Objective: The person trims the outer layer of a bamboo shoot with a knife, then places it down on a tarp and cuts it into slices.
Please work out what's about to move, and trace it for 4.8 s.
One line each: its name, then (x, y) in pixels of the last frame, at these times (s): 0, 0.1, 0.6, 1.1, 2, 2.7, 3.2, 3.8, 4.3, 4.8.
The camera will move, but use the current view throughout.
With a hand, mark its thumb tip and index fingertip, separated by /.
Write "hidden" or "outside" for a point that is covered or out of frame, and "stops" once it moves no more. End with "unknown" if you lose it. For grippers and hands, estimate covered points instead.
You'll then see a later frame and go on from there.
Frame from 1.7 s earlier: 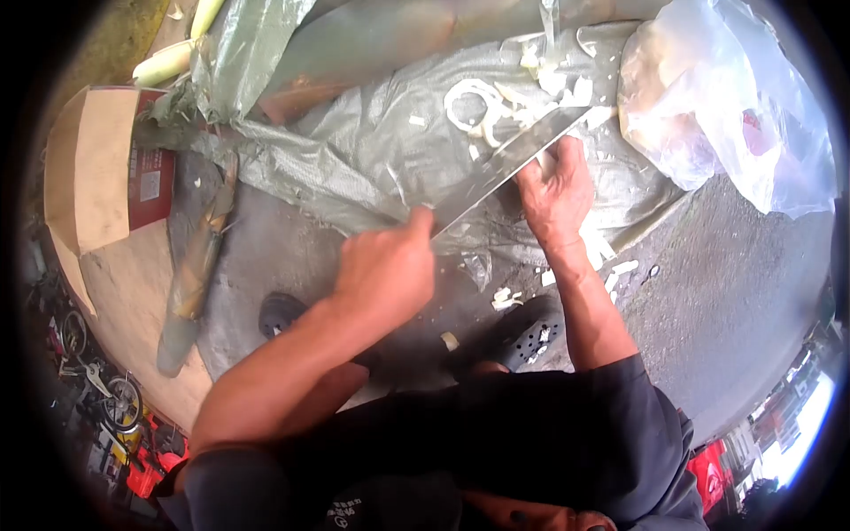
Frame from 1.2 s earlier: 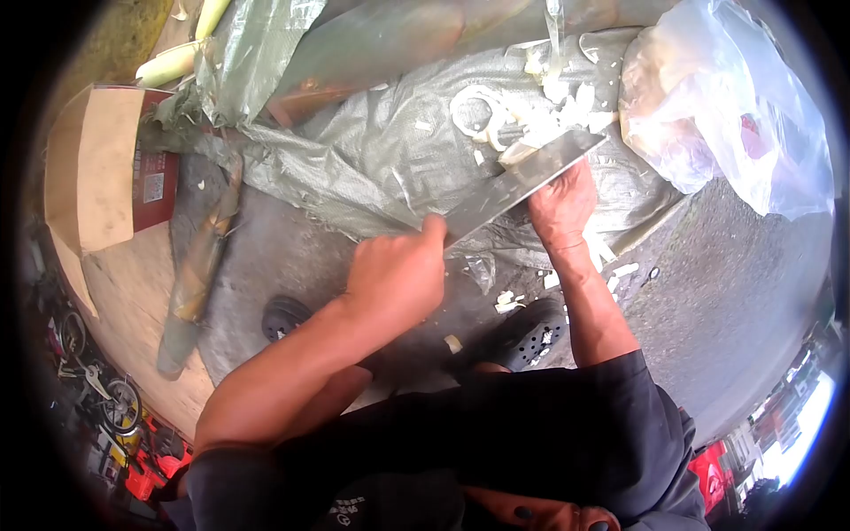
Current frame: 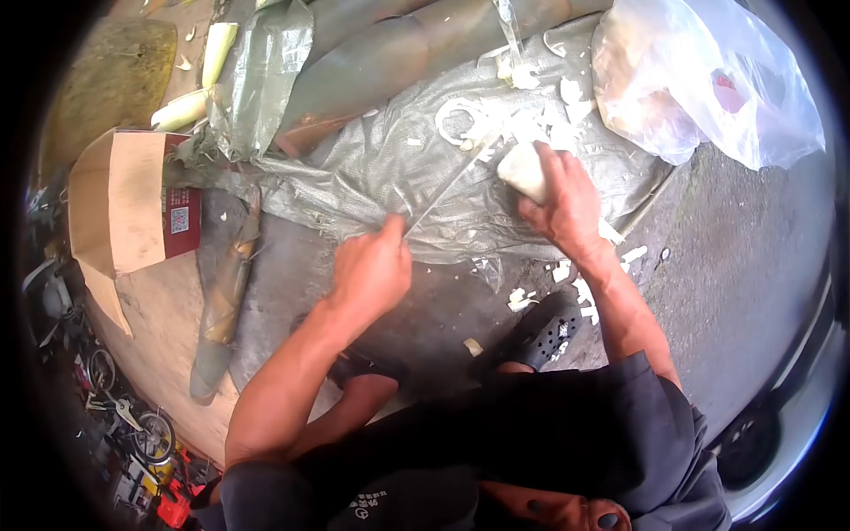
large steel knife: (445, 187) (468, 185) (471, 172) (443, 212) (521, 151) (526, 270) (428, 202) (439, 149) (466, 195) (501, 191)
peeled bamboo shoot: (542, 183) (555, 166) (558, 206) (571, 192) (616, 232) (751, 201) (534, 257) (572, 173) (568, 220) (560, 211)
left hand: (403, 244)/(397, 232) (406, 247)/(402, 233) (432, 250)/(435, 229) (323, 249)/(338, 213) (448, 169)/(452, 158) (461, 256)/(462, 252) (345, 239)/(341, 232) (370, 206)/(367, 200) (405, 221)/(411, 206) (412, 230)/(418, 215)
right hand: (528, 200)/(542, 144) (542, 187)/(561, 132) (565, 157)/(558, 137) (600, 131)/(594, 121) (650, 183)/(624, 182) (815, 188)/(785, 150) (573, 192)/(569, 191) (550, 185)/(592, 148) (541, 182)/(571, 166) (539, 174)/(563, 167)

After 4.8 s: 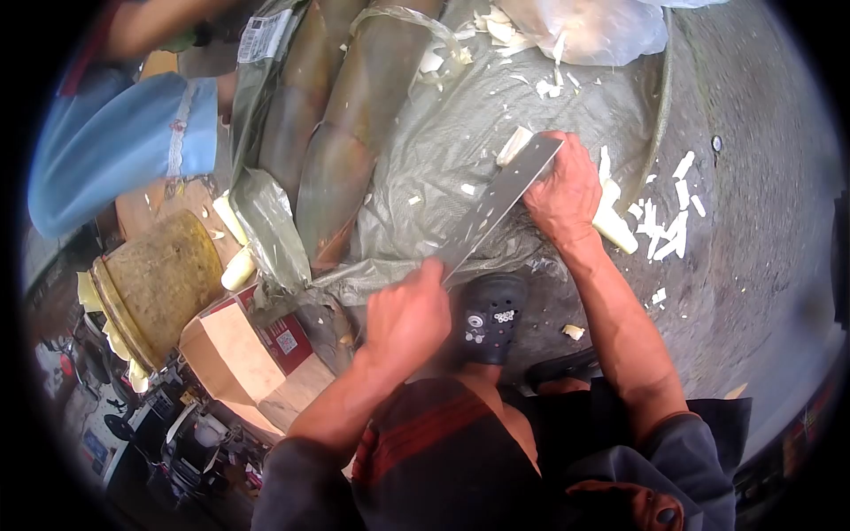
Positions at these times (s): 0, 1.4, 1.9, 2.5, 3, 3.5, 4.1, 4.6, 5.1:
large steel knife: (493, 208) (509, 192) (520, 131) (520, 156) (527, 137) (535, 158) (529, 177) (543, 128) (522, 188)
left hand: (434, 287)/(431, 274) (440, 264)/(436, 258) (471, 194)/(466, 183) (464, 223)/(462, 212) (467, 206)/(468, 194) (474, 230)/(471, 218) (462, 248)/(455, 240) (486, 189)/(483, 177) (460, 262)/(456, 253)
right hand: (524, 164)/(542, 142) (527, 159)/(549, 145) (526, 162)/(548, 143) (529, 159)/(547, 143) (534, 155)/(552, 142) (535, 156)/(555, 144) (539, 155)/(558, 142) stops

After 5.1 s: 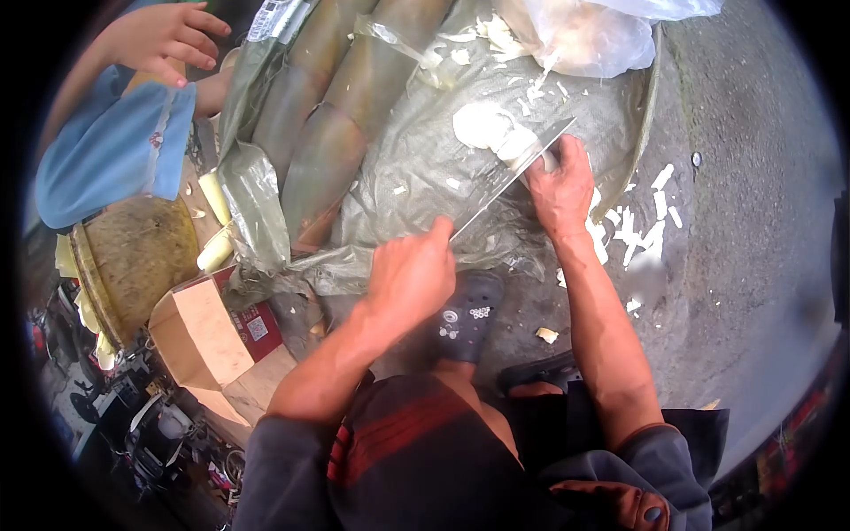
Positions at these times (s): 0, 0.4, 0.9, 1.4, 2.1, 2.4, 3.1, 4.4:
large steel knife: (507, 181) (539, 127) (510, 182) (539, 125) (549, 124) (527, 173) (548, 152) (536, 157)
left hand: (442, 248)/(438, 239) (482, 183)/(480, 173) (438, 251)/(435, 245) (482, 173)/(482, 168) (486, 170)/(486, 162) (452, 236)/(451, 226) (470, 210)/(467, 198) (460, 215)/(458, 201)
right hand: (531, 156)/(545, 147) (528, 158)/(546, 150) (532, 159)/(549, 153) (535, 160)/(550, 151) (535, 159)/(552, 153) (537, 158)/(553, 154) (539, 157)/(556, 155) (551, 162)/(569, 149)

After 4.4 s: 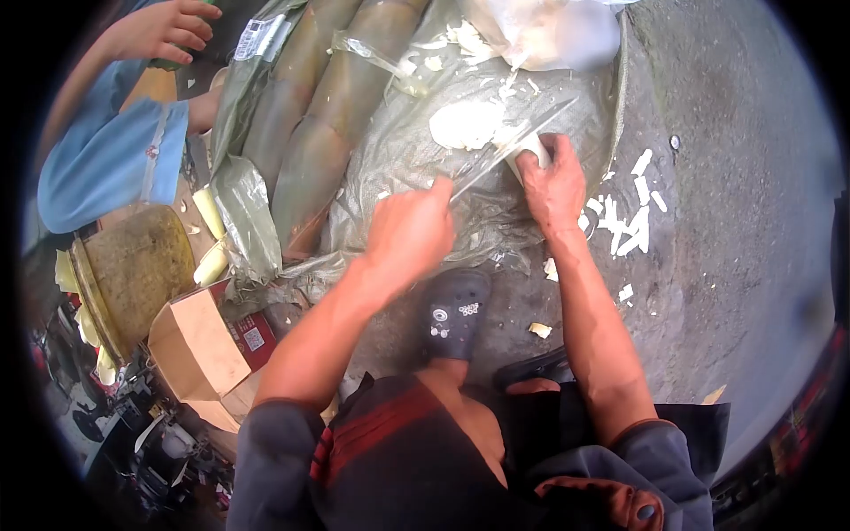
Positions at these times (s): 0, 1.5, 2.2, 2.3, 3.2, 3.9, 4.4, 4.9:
large steel knife: (507, 150) (460, 165) (518, 125) (519, 127) (502, 172) (524, 120) (532, 148) (521, 151)
peeled bamboo shoot: (537, 170) (519, 168) (523, 164) (523, 165) (527, 162) (525, 161) (527, 166) (531, 165)
left hand: (438, 211)/(436, 198) (413, 216)/(407, 209) (458, 185)/(458, 174) (461, 184)/(460, 170) (431, 233)/(429, 224) (465, 173)/(463, 166) (463, 205)/(461, 196) (448, 212)/(446, 203)
right hand: (525, 155)/(542, 141) (509, 157)/(529, 138) (504, 155)/(527, 137) (502, 158)/(527, 139) (512, 145)/(532, 141) (515, 151)/(533, 139) stops

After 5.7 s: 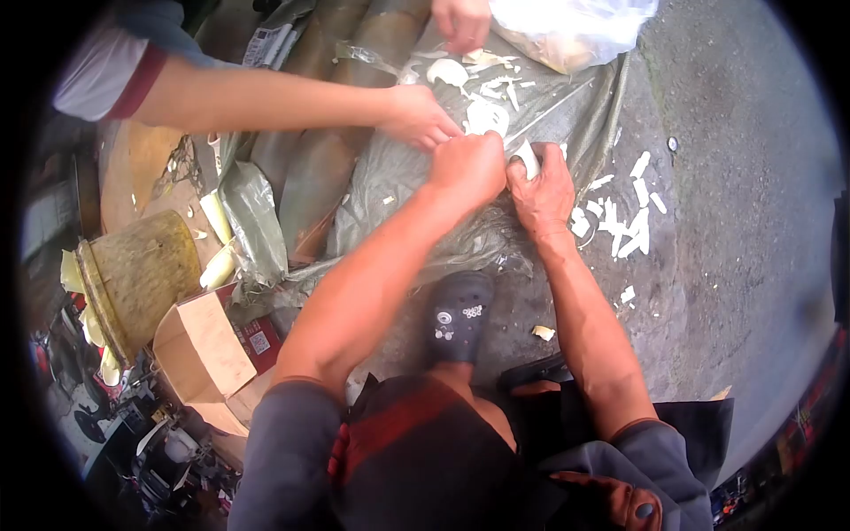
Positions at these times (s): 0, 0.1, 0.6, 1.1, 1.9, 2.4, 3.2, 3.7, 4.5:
large steel knife: (545, 117) (536, 125) (510, 181) (551, 123) (510, 182) (540, 136) (534, 162) (519, 175) (538, 166)
left hand: (489, 164)/(485, 156) (479, 174)/(477, 162) (435, 241)/(434, 231) (492, 167)/(487, 158) (434, 237)/(432, 226) (477, 186)/(478, 174) (466, 214)/(463, 207) (448, 230)/(447, 220) (464, 223)/(463, 214)
right hand: (517, 162)/(535, 151) (522, 160)/(538, 151) (517, 160)/(540, 148) (518, 160)/(538, 150) (523, 163)/(540, 154) (517, 167)/(537, 153) (520, 167)/(539, 156) (522, 168)/(540, 157) (521, 175)/(543, 169)

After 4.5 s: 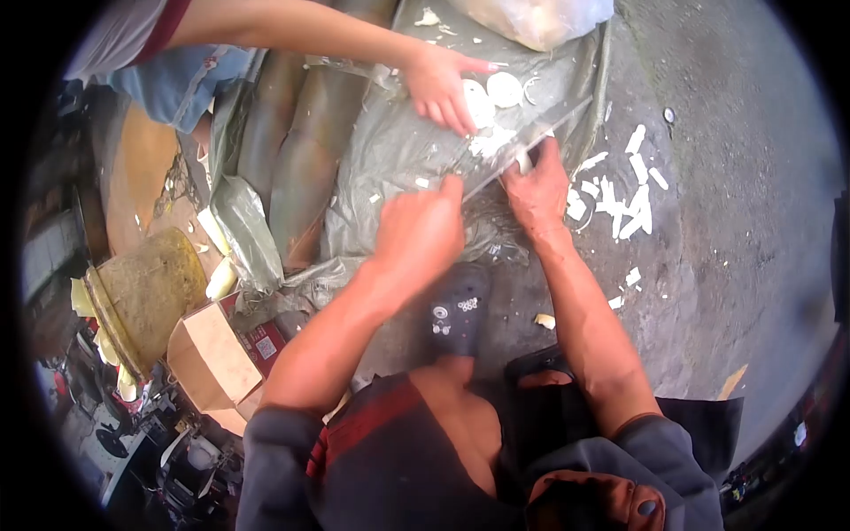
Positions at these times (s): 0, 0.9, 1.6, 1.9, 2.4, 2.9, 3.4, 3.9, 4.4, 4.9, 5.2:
large steel knife: (518, 150) (524, 140) (524, 115) (500, 172) (504, 170) (516, 159) (529, 130) (503, 178) (487, 140) (438, 142) (458, 165)
peeled bamboo shoot: (521, 165) (523, 164) (511, 160) (517, 162) (515, 163) (521, 163) (518, 163) (515, 164) (511, 168) (510, 167) (503, 153)
left hand: (445, 217)/(443, 207) (450, 200)/(448, 189) (469, 168)/(468, 160) (428, 236)/(426, 225) (433, 233)/(431, 223) (442, 223)/(440, 213) (469, 180)/(468, 173) (433, 243)/(429, 233) (440, 195)/(437, 186) (398, 205)/(390, 203) (398, 229)/(393, 227)
right hand: (505, 160)/(528, 152) (504, 157)/(530, 148) (506, 165)/(526, 153) (505, 158)/(528, 149) (506, 156)/(530, 148) (508, 159)/(530, 146) (506, 161)/(528, 150) (508, 159)/(533, 149) (504, 179)/(526, 152) (493, 133)/(520, 118) (493, 145)/(520, 125)

